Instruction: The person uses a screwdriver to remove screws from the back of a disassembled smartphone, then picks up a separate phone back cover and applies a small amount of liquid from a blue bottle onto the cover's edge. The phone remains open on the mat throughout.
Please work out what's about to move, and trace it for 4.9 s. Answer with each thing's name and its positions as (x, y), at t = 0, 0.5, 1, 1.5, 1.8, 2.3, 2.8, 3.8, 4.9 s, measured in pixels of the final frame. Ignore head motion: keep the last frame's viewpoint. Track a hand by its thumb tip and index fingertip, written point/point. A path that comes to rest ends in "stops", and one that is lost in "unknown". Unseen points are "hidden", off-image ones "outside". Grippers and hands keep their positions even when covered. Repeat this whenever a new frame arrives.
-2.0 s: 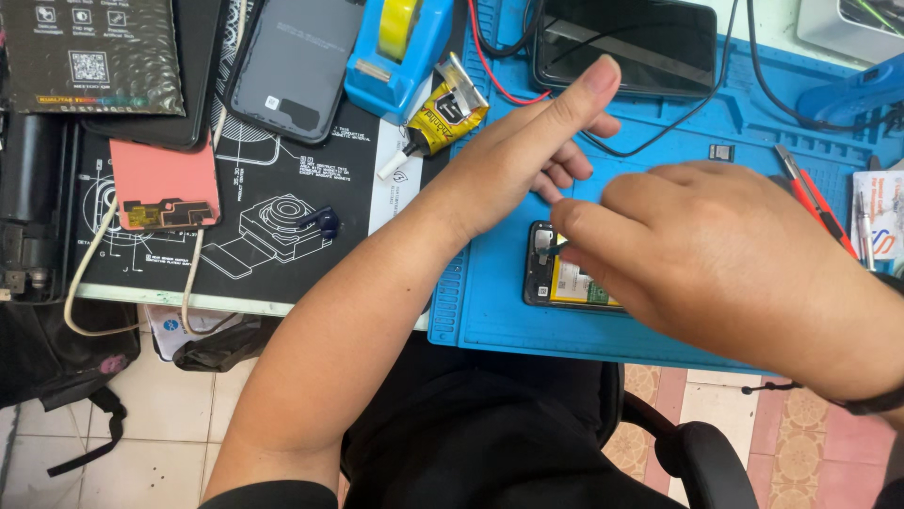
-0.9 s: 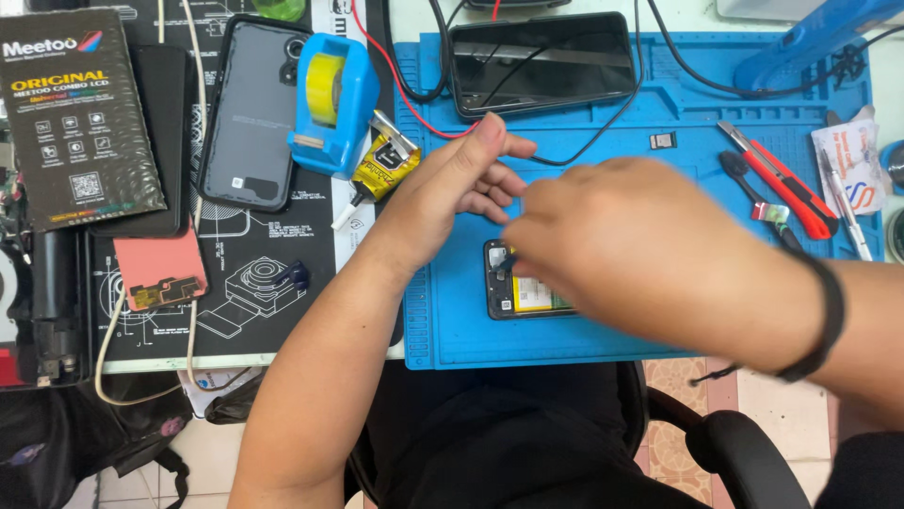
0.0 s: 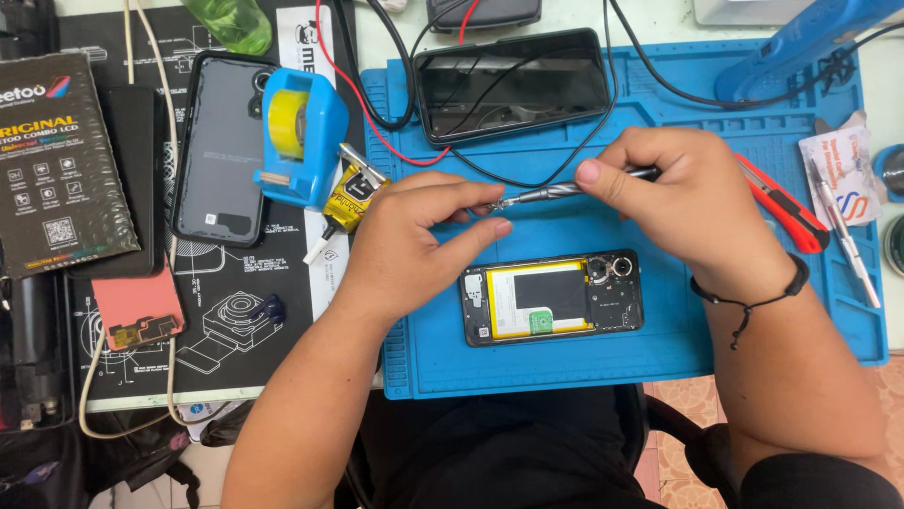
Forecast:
silver precision screwdriver: (572, 188) (577, 187) (574, 186) (575, 183) (569, 182) (608, 245) (482, 379) (624, 255) (523, 371)
left hand: (503, 227)/(498, 191) (491, 213)/(488, 200) (482, 213)/(474, 197) (486, 207)/(483, 201) (481, 206)/(478, 200) (363, 156)/(453, 146) (411, 204)/(500, 218) (477, 305)/(493, 222) (390, 212)/(468, 190)
right hand: (585, 174)/(594, 186) (587, 167)/(599, 197) (594, 167)/(603, 187) (602, 168)/(607, 181) (596, 174)/(594, 176) (642, 254)/(651, 215) (508, 403)/(510, 381) (663, 250)/(657, 245) (545, 373)/(559, 358)

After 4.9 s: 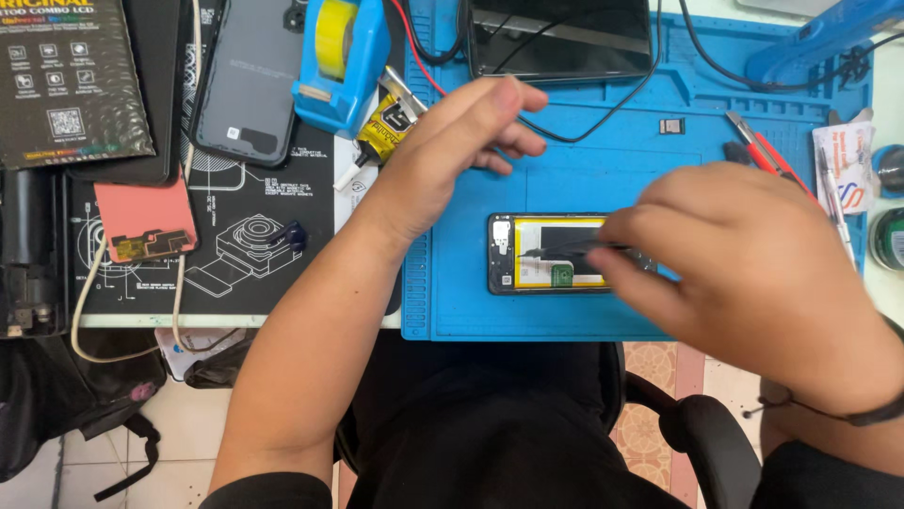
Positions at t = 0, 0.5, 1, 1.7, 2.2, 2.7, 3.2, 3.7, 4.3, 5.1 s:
silver precision screwdriver: (586, 253) (525, 255) hidden hidden hidden hidden (615, 176) (623, 182) stops
left hand: (493, 91)/(538, 102) (511, 97)/(540, 119) (515, 101)/(541, 118) (519, 105)/(544, 139) (515, 109)/(542, 139) (517, 109)/(541, 142) (523, 175)/(527, 150) (537, 187)/(531, 171) (525, 167)/(507, 149) (533, 184)/(523, 141)
right hand: (606, 256)/(624, 239) (542, 268)/(551, 251) (535, 290)/(542, 273) (558, 282)/(556, 263) (546, 278)/(551, 257) (521, 294)/(558, 264) (604, 197)/(619, 167) (615, 201)/(629, 175) (624, 191)/(635, 173) (626, 196)/(636, 176)

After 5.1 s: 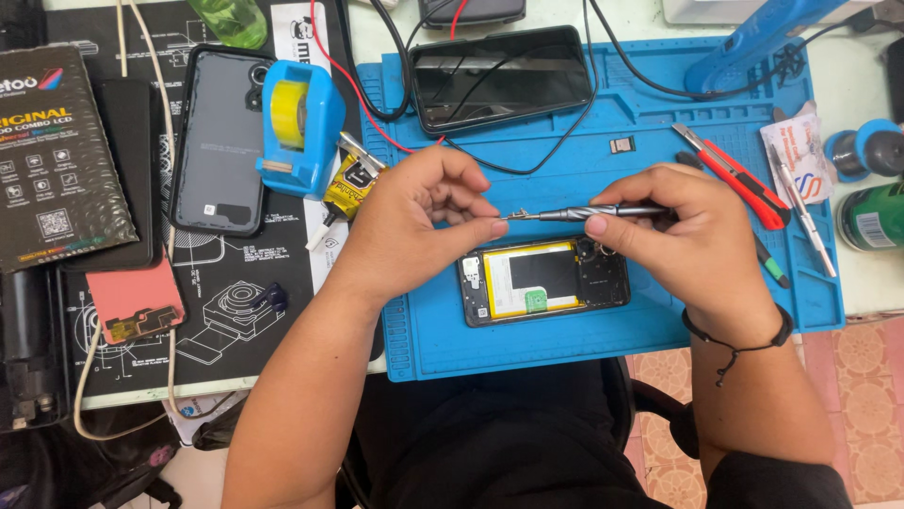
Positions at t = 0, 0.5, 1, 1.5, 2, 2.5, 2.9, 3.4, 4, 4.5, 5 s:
silver precision screwdriver: (586, 213) (580, 222) (585, 216) (607, 238) (512, 309) hidden hidden hidden hidden hidden (576, 233)
left hand: (499, 229)/(482, 190) (502, 242)/(488, 205) (499, 239)/(484, 200) (489, 233)/(479, 180) (480, 302)/(498, 244) (481, 309)/(497, 249) (481, 304)/(494, 250) (475, 302)/(494, 249) (476, 307)/(494, 252) (480, 294)/(493, 245) (496, 266)/(501, 241)
right hand: (591, 228)/(599, 207) (591, 228)/(596, 214) (596, 229)/(606, 208) (622, 252)/(632, 228) (530, 324)/(542, 304) (501, 343)/(486, 312) (507, 333)/(473, 306) (512, 328)/(480, 304) (506, 339)/(512, 307) (515, 331)/(509, 309) (590, 232)/(600, 229)

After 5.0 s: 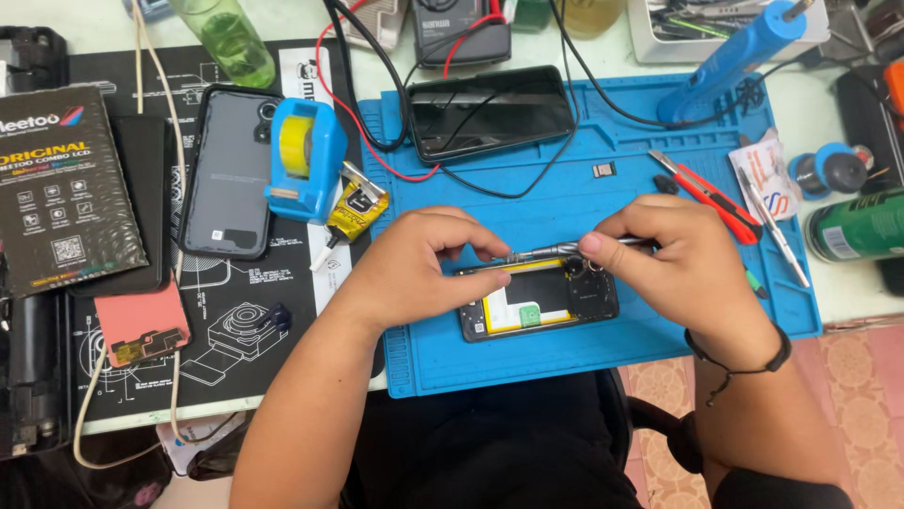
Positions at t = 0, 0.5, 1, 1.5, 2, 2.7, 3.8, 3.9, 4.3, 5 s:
silver precision screwdriver: (572, 249) (574, 244) (569, 240) (572, 238) (573, 316) (510, 342) (485, 346) (488, 344) (502, 336) (497, 341)
left hand: (499, 281)/(502, 257) (508, 251)/(499, 242) (500, 243)/(496, 231) (502, 246)/(499, 233) (487, 310)/(511, 226) (476, 325)/(512, 246) (476, 326)/(510, 249) (479, 323)/(510, 249) (485, 316)/(510, 247) (478, 327)/(510, 249)
right hand: (586, 248)/(595, 245) (591, 229)/(591, 260) (597, 226)/(588, 253) (594, 241)/(590, 239) (600, 330)/(602, 306) (539, 358)/(552, 350) (541, 360)/(525, 345) (537, 364)/(513, 344) (543, 350)/(550, 328) (545, 350)/(535, 337)

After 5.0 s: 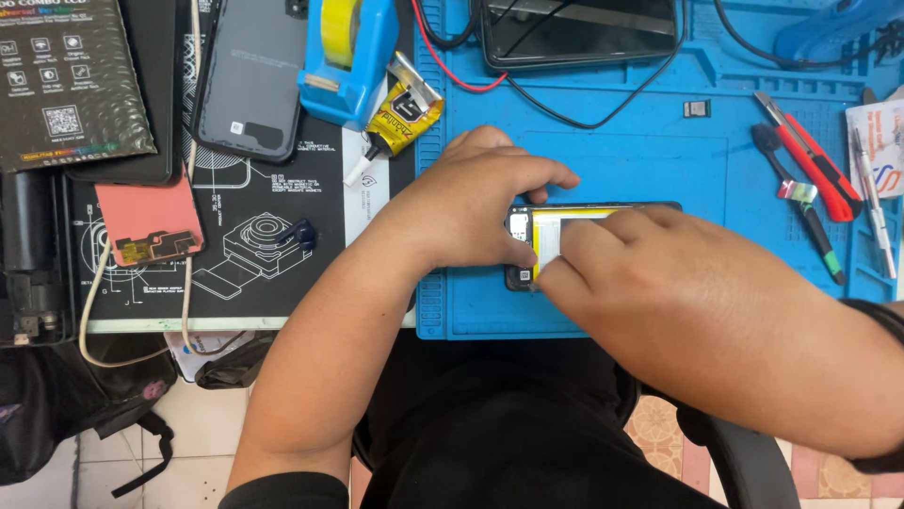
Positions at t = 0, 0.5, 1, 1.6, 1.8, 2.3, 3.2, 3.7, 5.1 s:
silver precision screwdriver: (551, 284) (548, 288) (658, 181) (672, 173) (667, 180) (670, 178) (651, 253) (561, 285) hidden
left hand: (525, 267)/(575, 185) (539, 243)/(569, 183) (583, 211)/(583, 176) (582, 165)/(578, 151) (584, 177)/(578, 167) (586, 176)/(578, 168) (555, 217)/(576, 153) (531, 248)/(572, 184) (528, 250)/(564, 188)
right hand: (608, 300)/(601, 285) (596, 298)/(608, 282) (678, 172)/(695, 179) (702, 160)/(698, 179) (690, 171)/(695, 183) (684, 177)/(703, 175) (684, 264)/(712, 238) (580, 306)/(607, 292) (565, 297)/(532, 274)

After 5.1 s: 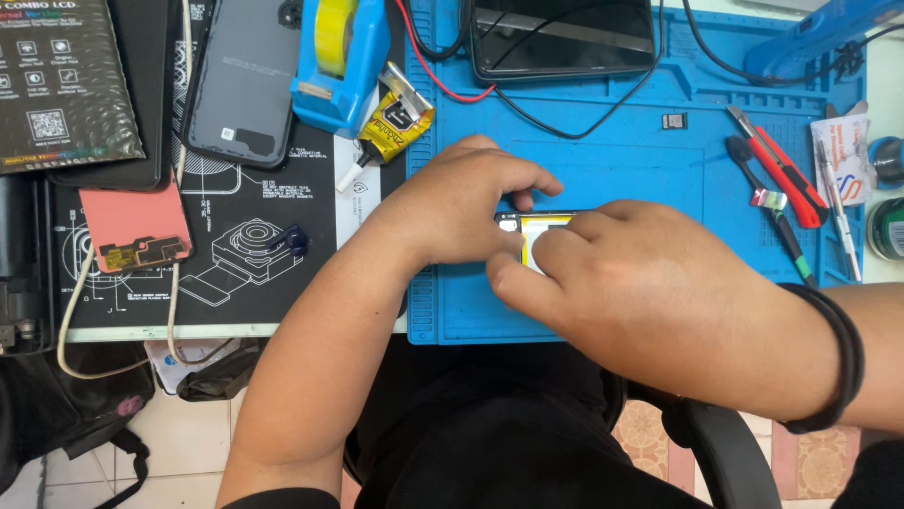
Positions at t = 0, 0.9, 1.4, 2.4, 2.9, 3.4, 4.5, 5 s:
silver precision screwdriver: hidden hidden (604, 215) (637, 187) (625, 184) (625, 179) (705, 243) (676, 238)
left hand: (520, 253)/(555, 193) (520, 241)/(554, 189) (556, 187)/(560, 158) (562, 171)/(565, 152) (561, 159)/(565, 148) (552, 148)/(554, 137) (556, 222)/(566, 169) (554, 227)/(563, 172)
right hand: (559, 298)/(526, 276) (547, 305)/(549, 286) (611, 229)/(632, 209) (661, 183)/(656, 196) (656, 178)/(642, 189) (641, 182)/(644, 185) (700, 259)/(742, 243) (686, 247)/(691, 221)

